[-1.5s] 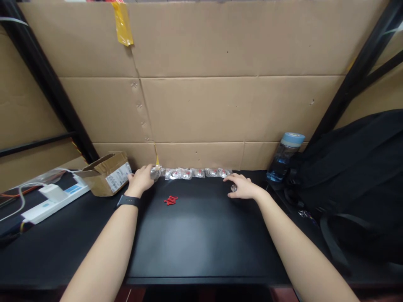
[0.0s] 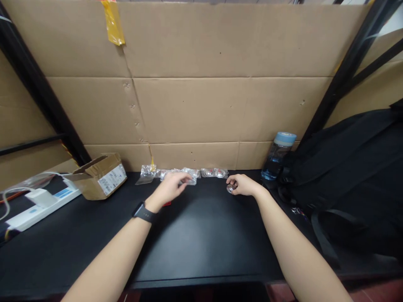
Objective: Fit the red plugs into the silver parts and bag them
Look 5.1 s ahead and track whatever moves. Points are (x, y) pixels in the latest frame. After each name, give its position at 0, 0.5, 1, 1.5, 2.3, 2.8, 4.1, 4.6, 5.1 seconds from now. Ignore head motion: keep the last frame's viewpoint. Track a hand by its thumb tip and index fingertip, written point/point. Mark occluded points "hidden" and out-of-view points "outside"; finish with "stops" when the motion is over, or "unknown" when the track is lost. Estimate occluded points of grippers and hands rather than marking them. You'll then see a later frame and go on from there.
small clear plastic bag: (190, 178) (193, 188) stops
round silver disc: (231, 188) (229, 183) (221, 177) (207, 181) (203, 186) (202, 185) (211, 201) (211, 208) (211, 208)
small red plug: hidden (168, 196) (186, 183) (201, 185) (202, 186) (201, 185) (211, 196) (212, 207) (212, 207)
small red plug: hidden hidden hidden hidden hidden hidden hidden (168, 201) (180, 188)
left hand: (186, 184)/(193, 181) (167, 197)/(169, 195) (186, 182)/(183, 185) (201, 187)/(199, 189) (200, 186)/(203, 186) (199, 186)/(200, 186) (182, 174)/(183, 176) (165, 202)/(167, 202) (178, 187)/(177, 188)
right hand: (234, 193)/(227, 186) (231, 189)/(225, 182) (217, 183)/(214, 171) (210, 189)/(208, 175) (205, 194)/(202, 180) (203, 192)/(203, 178) (212, 196)/(213, 198) (225, 194)/(221, 189) (232, 194)/(226, 186)

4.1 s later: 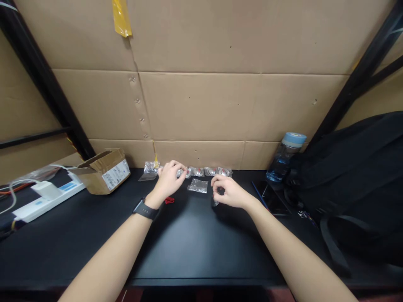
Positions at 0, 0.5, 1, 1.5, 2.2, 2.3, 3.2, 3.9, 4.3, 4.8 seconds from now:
small red plug: (216, 195) (217, 206) stops
round silver disc: hidden (232, 188) (235, 188) (231, 184) (205, 181) (205, 181) (204, 181) (207, 185) (213, 191) (219, 192)
small red plug: hidden (171, 198) (184, 186) (192, 183) (203, 182) (203, 182) (204, 182) (208, 185) (216, 190) (221, 189)
left hand: (186, 172)/(187, 173) (168, 199)/(170, 199) (182, 185)/(181, 186) (193, 183)/(193, 184) (203, 182)/(205, 183) (203, 182)/(204, 183) (202, 181)/(204, 183) (205, 185)/(205, 188) (195, 176)/(195, 178) (192, 195)/(192, 195)
right hand: (216, 195)/(218, 197) (229, 193)/(225, 188) (236, 194)/(230, 185) (232, 191)/(227, 184) (205, 189)/(208, 179) (205, 190)/(208, 180) (206, 187)/(207, 184) (210, 187)/(208, 191) (218, 189)/(221, 192) (223, 188)/(221, 188)

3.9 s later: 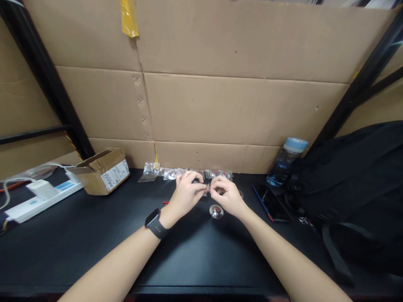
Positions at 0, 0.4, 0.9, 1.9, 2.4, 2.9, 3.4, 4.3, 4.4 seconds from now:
round silver disc: (216, 211) (216, 211) (216, 211) (207, 197) (205, 186) (205, 181) (208, 184) (221, 182) (223, 183)
small red plug: (218, 211) (218, 211) (218, 211) (206, 195) (203, 185) (202, 181) (205, 185) (219, 186) (220, 187)
round silver disc: (209, 189) (214, 195) (220, 196) (218, 190) (214, 182) (212, 180) (210, 184) (223, 180) (225, 181)
small red plug: (209, 189) (217, 194) (222, 193) (220, 188) (217, 182) (216, 181) (212, 184) (222, 178) (224, 180)
left hand: (206, 189)/(207, 191) (197, 179)/(197, 181) (192, 199)/(192, 198) (207, 193)/(205, 193) (202, 183)/(201, 187) (203, 183)/(203, 184) (205, 184)/(205, 185) (188, 194)/(203, 194) (188, 196)/(202, 198)
right hand: (211, 191)/(210, 195) (219, 193)/(222, 196) (224, 192)/(222, 192) (222, 188)/(221, 191) (218, 182)/(217, 186) (216, 180)/(216, 184) (212, 184)/(212, 180) (218, 186)/(219, 181) (218, 187)/(219, 182)

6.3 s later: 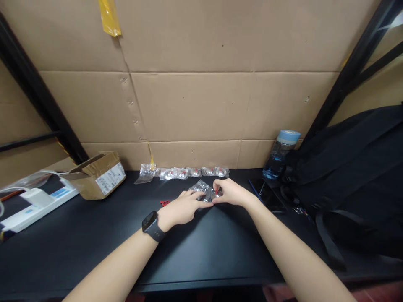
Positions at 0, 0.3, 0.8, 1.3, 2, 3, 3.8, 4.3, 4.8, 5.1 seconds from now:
round silver disc: (215, 196) (215, 198) (207, 196) (206, 191) (210, 190) (207, 188) (206, 191) (204, 188) stops
round silver disc: (215, 195) (215, 197) (208, 195) (206, 191) (210, 189) (207, 187) (206, 191) (204, 187) stops
small red plug: (217, 190) (217, 194) (209, 192) (208, 187) (210, 187) (206, 187) hidden hidden (205, 185) (206, 186)
left hand: (192, 207)/(214, 205) (193, 207)/(214, 205) (193, 208)/(213, 206) (189, 208)/(210, 205) (193, 193)/(207, 191) (201, 194)/(201, 195) (198, 192)/(202, 189) (202, 192)/(202, 190) (202, 188)/(200, 188) (202, 189)/(202, 185)
right hand: (214, 203)/(216, 193) (223, 201)/(215, 197) (211, 198)/(209, 192) (204, 192)/(207, 186) (223, 186)/(211, 186) (215, 190)/(214, 191) (214, 191)/(206, 188) (211, 186)/(207, 187) (206, 187)/(203, 185) (206, 187)/(203, 186)

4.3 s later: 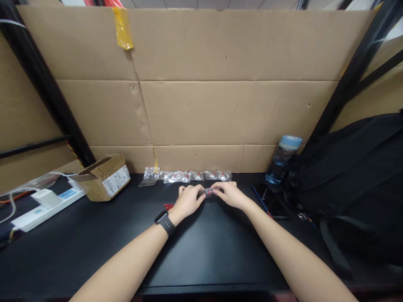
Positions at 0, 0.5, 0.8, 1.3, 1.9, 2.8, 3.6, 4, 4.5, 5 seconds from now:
small clear plastic bag: (208, 192) (208, 190) (209, 191) (208, 191) (208, 191) (206, 190) (206, 175) (204, 178) stops
round silver disc: (208, 192) (208, 190) (209, 191) (208, 191) (208, 191) (207, 190) (206, 175) (204, 178) stops
round silver disc: (208, 191) (208, 189) (209, 190) (208, 190) (208, 190) (207, 189) (206, 174) (204, 178) stops
small red plug: hidden hidden hidden hidden hidden hidden hidden hidden (189, 198) (201, 193)
left hand: (206, 196)/(205, 194) (205, 192)/(203, 192) (205, 193)/(205, 189) (208, 191)/(206, 192) (207, 187)/(207, 191) (201, 187)/(202, 185) (169, 203)/(172, 203) (182, 195)/(184, 197) (185, 194)/(187, 198) (199, 194)/(199, 195)
right hand: (214, 190)/(211, 191) (210, 190)/(206, 189) (210, 191)/(206, 190) (211, 190)/(208, 191) (210, 190)/(208, 192) (210, 192)/(213, 184) (207, 175)/(210, 168) (228, 191)/(225, 182) (236, 199)/(231, 190) (238, 199)/(230, 190)

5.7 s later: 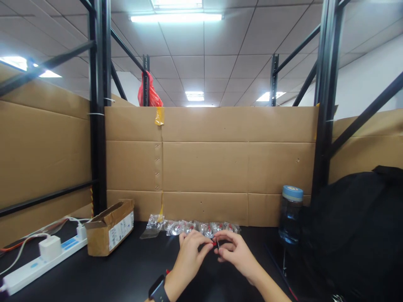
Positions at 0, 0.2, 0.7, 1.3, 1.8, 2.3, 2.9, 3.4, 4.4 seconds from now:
round silver disc: (218, 244) (214, 244) (211, 243) (211, 243) (211, 242) (210, 243) (213, 256) (219, 263) (219, 262)
small red plug: (214, 243) (212, 242) (210, 242) (210, 243) (210, 244) (211, 244) (217, 254) (223, 260) (223, 257)
left hand: (212, 243)/(214, 247) (212, 243)/(213, 247) (208, 244)/(211, 248) (207, 241)/(210, 247) (207, 241)/(211, 245) (207, 240)/(209, 247) (192, 251)/(190, 254) (173, 270)/(175, 269) (194, 250)/(197, 249)
right hand: (217, 252)/(215, 236) (214, 251)/(214, 235) (212, 251)/(213, 238) (213, 250)/(212, 238) (211, 249)/(212, 238) (213, 246)/(212, 244) (220, 249)/(219, 252) (227, 255)/(226, 254) (254, 273)/(240, 257)

